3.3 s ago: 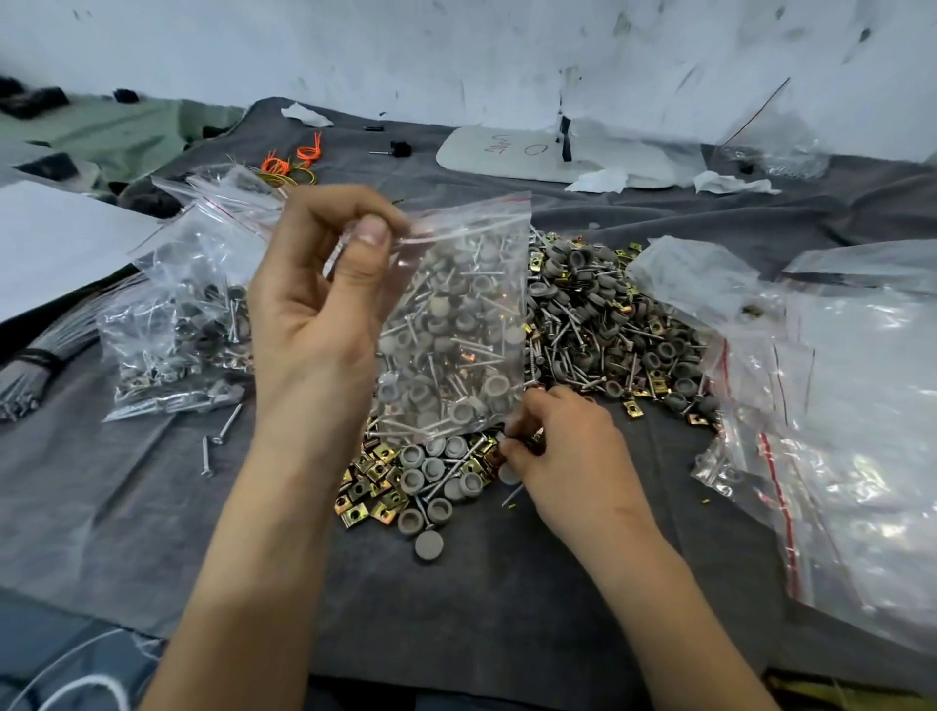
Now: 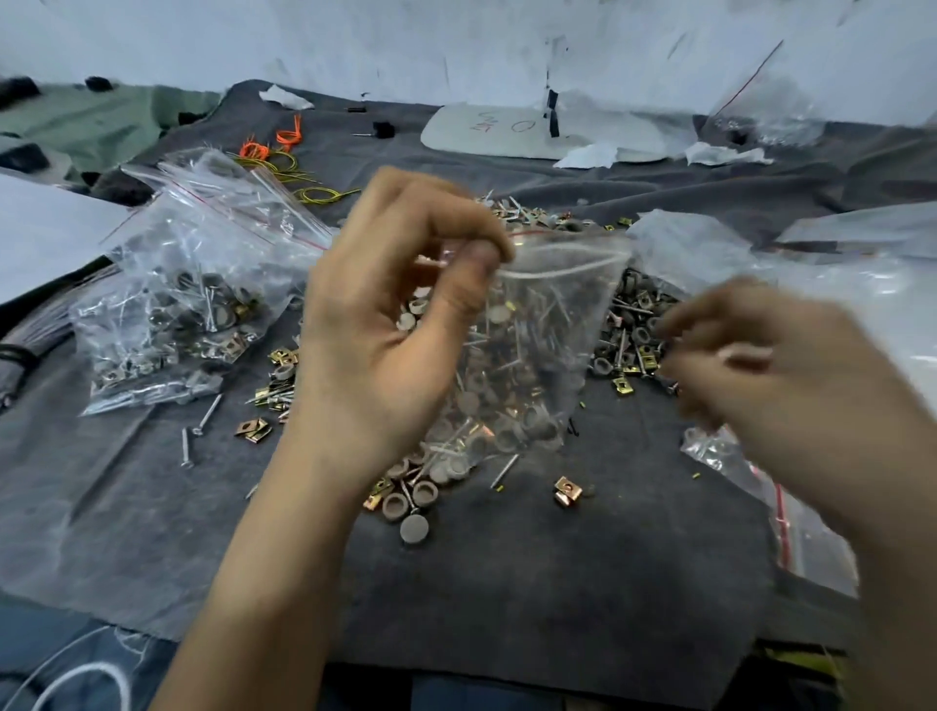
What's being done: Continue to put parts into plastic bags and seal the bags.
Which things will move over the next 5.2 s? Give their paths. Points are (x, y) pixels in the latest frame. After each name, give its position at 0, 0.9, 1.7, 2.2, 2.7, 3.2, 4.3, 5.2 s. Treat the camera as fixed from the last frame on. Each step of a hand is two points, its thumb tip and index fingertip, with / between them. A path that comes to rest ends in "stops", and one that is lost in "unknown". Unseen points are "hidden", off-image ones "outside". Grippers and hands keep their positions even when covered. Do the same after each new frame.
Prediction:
small clear zip bag of parts: hidden (506, 423) (512, 405) (528, 420) (526, 397) (514, 412) (529, 434) (517, 423)
brass clip nut: hidden (582, 326) (554, 305) (571, 320) (577, 290) (572, 302) (575, 317) (568, 315)

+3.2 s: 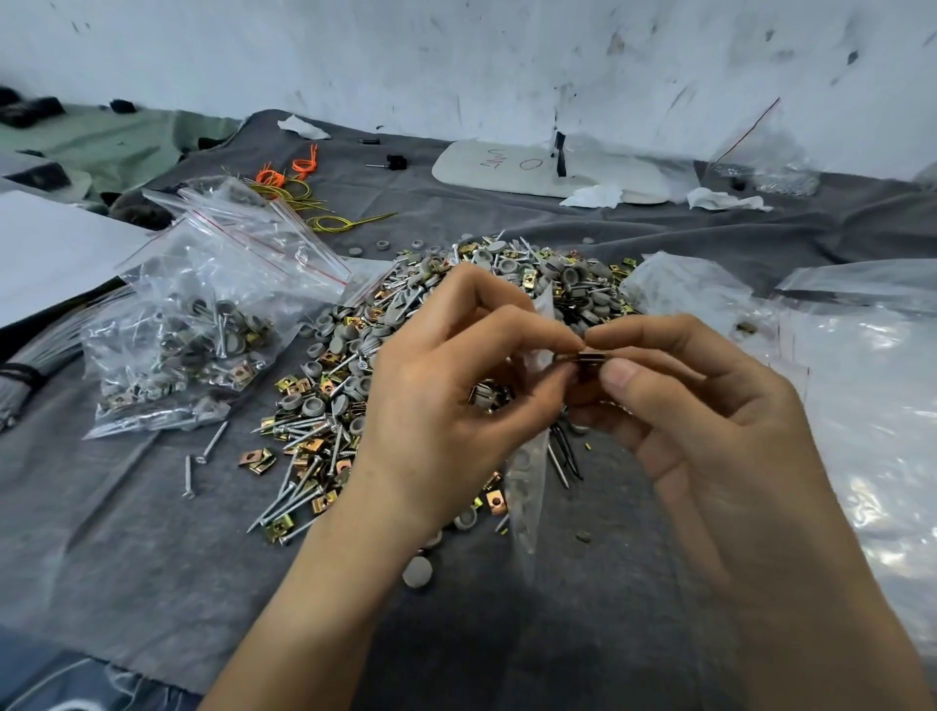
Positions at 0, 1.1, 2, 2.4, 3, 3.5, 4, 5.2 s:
small clear zip bag of parts: (527, 462) (539, 483) (529, 473) (527, 459) (549, 454) (529, 491) (532, 484) (514, 431)
brass clip nut: (589, 358) (590, 369) (584, 370) (575, 361) (601, 364) (570, 414) (581, 398) hidden
left hand: (566, 351)/(567, 335) (565, 370)/(561, 351) (565, 360)/(576, 336) (558, 361)/(570, 334) (581, 359)/(587, 361) (587, 379)/(562, 419) (586, 355)/(572, 399) (499, 299)/(493, 361)
right hand: (581, 386)/(585, 344) (574, 387)/(587, 338) (571, 391)/(591, 335) (566, 383)/(589, 337) (579, 378)/(582, 321) (526, 445)/(572, 409) (533, 423)/(602, 416) (483, 350)/(500, 359)

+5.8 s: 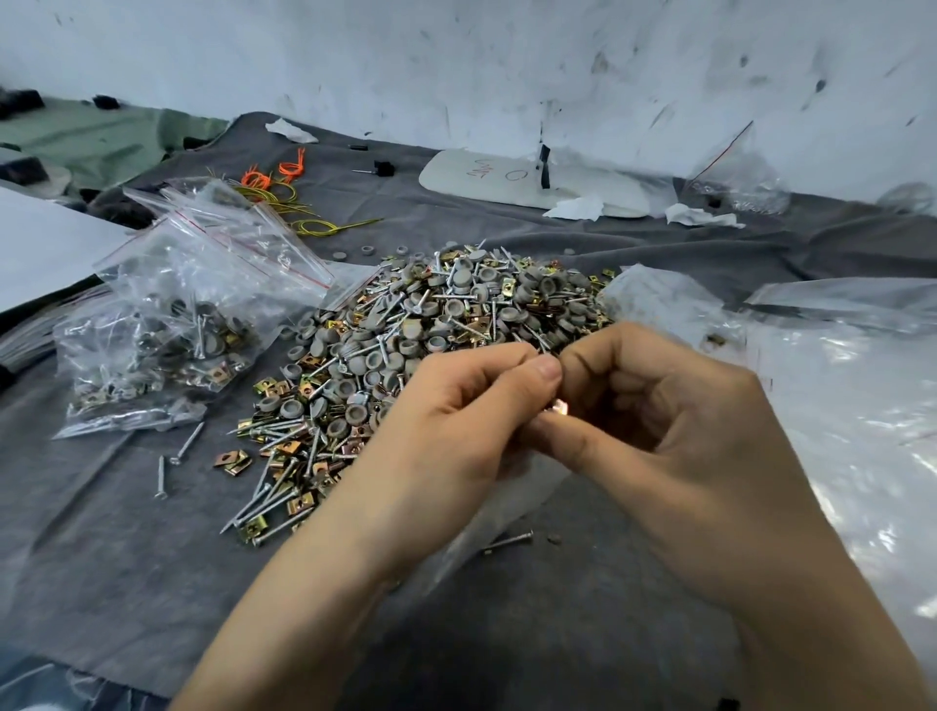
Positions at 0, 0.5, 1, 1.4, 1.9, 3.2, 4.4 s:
small clear zip bag of parts: (512, 491) (513, 494) (527, 507) (528, 506) (530, 506) (527, 489) (547, 484)
brass clip nut: (559, 406) (551, 396) (571, 378) hidden hidden hidden (601, 361)
left hand: (558, 366)/(551, 430) (544, 352)/(553, 420) (562, 348)/(543, 425) (573, 361)/(546, 430) (570, 369)/(543, 431) (563, 368)/(584, 340) (579, 413)/(575, 383)
right hand: (513, 436)/(538, 411) (506, 425)/(539, 403) (549, 425)/(553, 361) (519, 433)/(536, 375) (536, 430)/(514, 394) (584, 381)/(550, 414) (623, 353)/(607, 372)

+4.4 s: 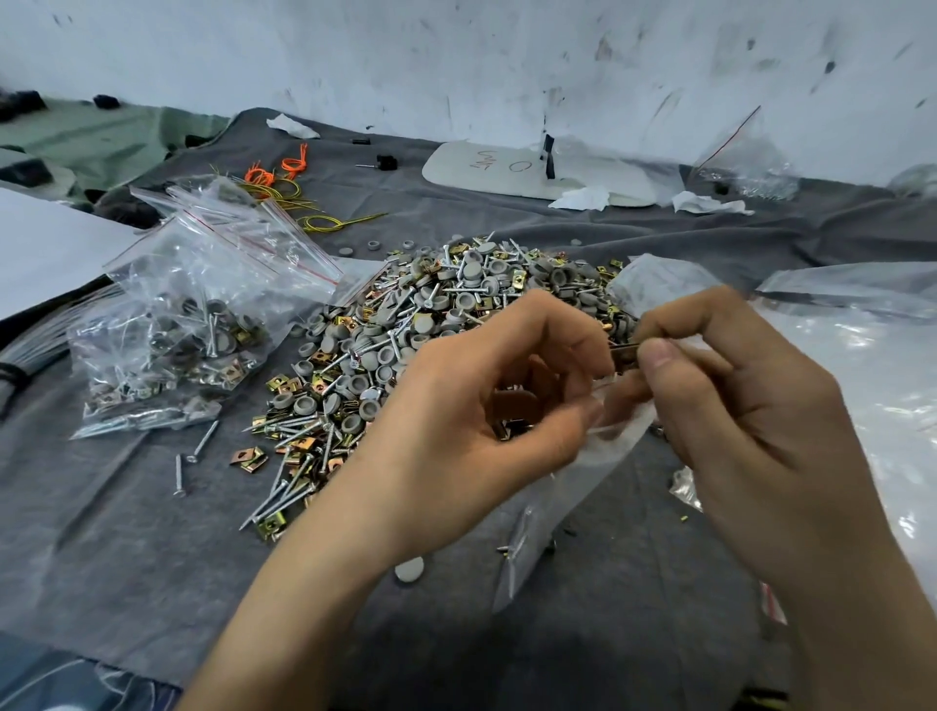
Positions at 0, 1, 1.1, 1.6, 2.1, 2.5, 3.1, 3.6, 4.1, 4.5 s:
small clear zip bag of parts: (571, 476) (640, 484) (644, 484) (627, 485) (548, 429) (555, 427) (571, 434) (565, 430) (578, 434) (437, 372)
brass clip nut: (624, 352) (605, 535) (605, 535) (605, 536) hidden hidden hidden hidden hidden hidden
brass clip nut: hidden hidden hidden hidden (600, 537) (586, 525) (553, 496) (540, 489) (550, 489) hidden
left hand: (601, 405)/(599, 375) (610, 408)/(612, 427) (614, 420)/(613, 431) (616, 418)/(605, 431) (529, 358)/(527, 368) (538, 363)/(543, 371) (556, 371)/(559, 379) (542, 367)/(549, 371) (554, 368)/(561, 376) (390, 260)/(399, 251)
right hand: (646, 343)/(629, 363) (805, 398)/(691, 365) (787, 372)/(692, 353) (683, 387)/(621, 293) (601, 539)/(614, 505) (591, 474)/(601, 463) (665, 357)/(670, 348) (636, 351)/(646, 349) (701, 306)/(692, 305) (459, 473)/(476, 458)

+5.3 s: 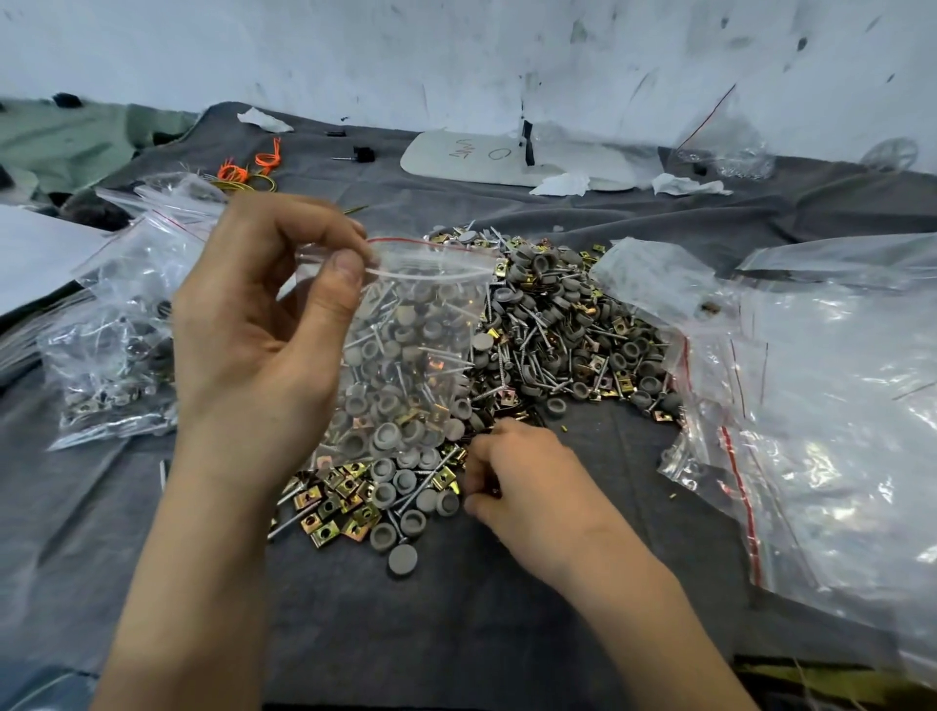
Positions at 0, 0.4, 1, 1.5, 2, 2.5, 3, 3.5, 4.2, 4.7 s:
small clear zip bag of parts: (407, 355) (438, 361) (576, 419) (467, 357) (430, 350) (525, 400) (535, 401) (553, 402) (598, 382) (635, 371)
brass clip nut: hidden (529, 373) (586, 405) hidden hidden hidden hidden hidden hidden hidden
brass clip nut: hidden (489, 452) (497, 450) (502, 448) (539, 401) (633, 284) hidden hidden hidden hidden
left hand: (353, 249)/(360, 247) (394, 265)/(408, 263) (550, 330)/(565, 344) (411, 257)/(426, 255) (363, 248)/(373, 240) (488, 317)/(513, 332) (521, 314)/(543, 319) (512, 330)/(527, 230) (558, 446)/(564, 428) (578, 476)/(596, 444)
right hand: (462, 483)/(457, 470) (528, 387)/(513, 370) (642, 296)/(617, 287) (502, 448)/(498, 434) (480, 427)/(475, 421) (655, 275)/(646, 264) (595, 347)/(592, 295) (652, 371)/(635, 340) (664, 327)/(660, 327) (704, 313)/(700, 315)

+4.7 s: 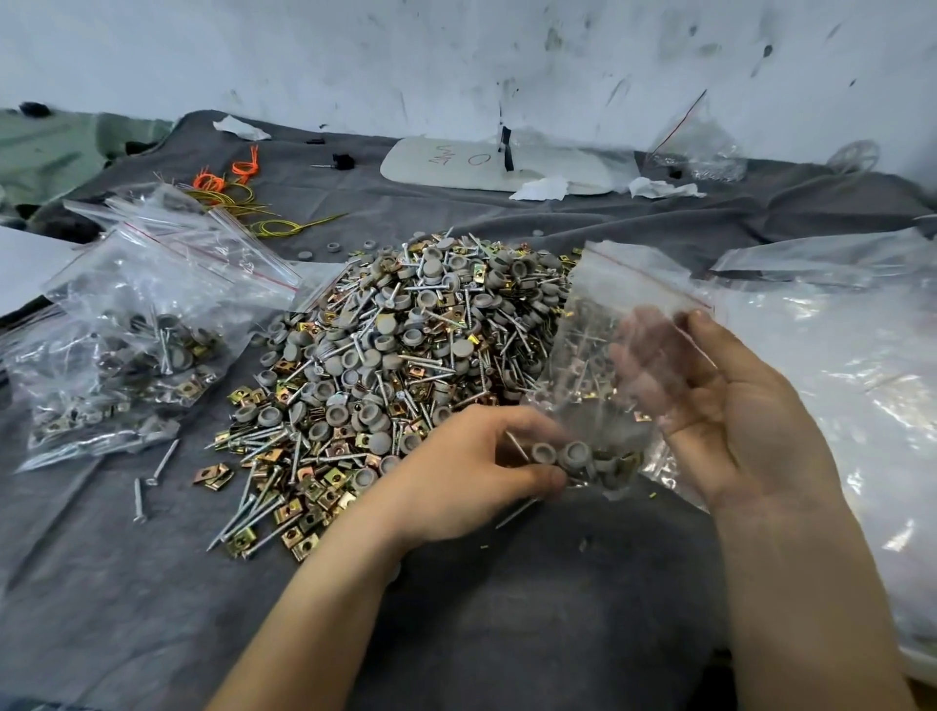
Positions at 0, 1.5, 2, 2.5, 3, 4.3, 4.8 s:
small clear zip bag of parts: (612, 374) (558, 424) (560, 430) (559, 437) (557, 438) (631, 398) (600, 369)
left hand: (559, 479)/(576, 447) (536, 370)/(535, 360) (543, 378)/(543, 372) (552, 384)/(547, 392) (546, 380)/(542, 385) (548, 425)/(533, 332) (560, 395)/(558, 429)
right hand: (676, 315)/(672, 317) (594, 372)/(582, 352) (585, 393)/(578, 369) (569, 400)/(568, 377) (566, 406)/(569, 379) (691, 341)/(658, 339) (695, 324)/(639, 329)

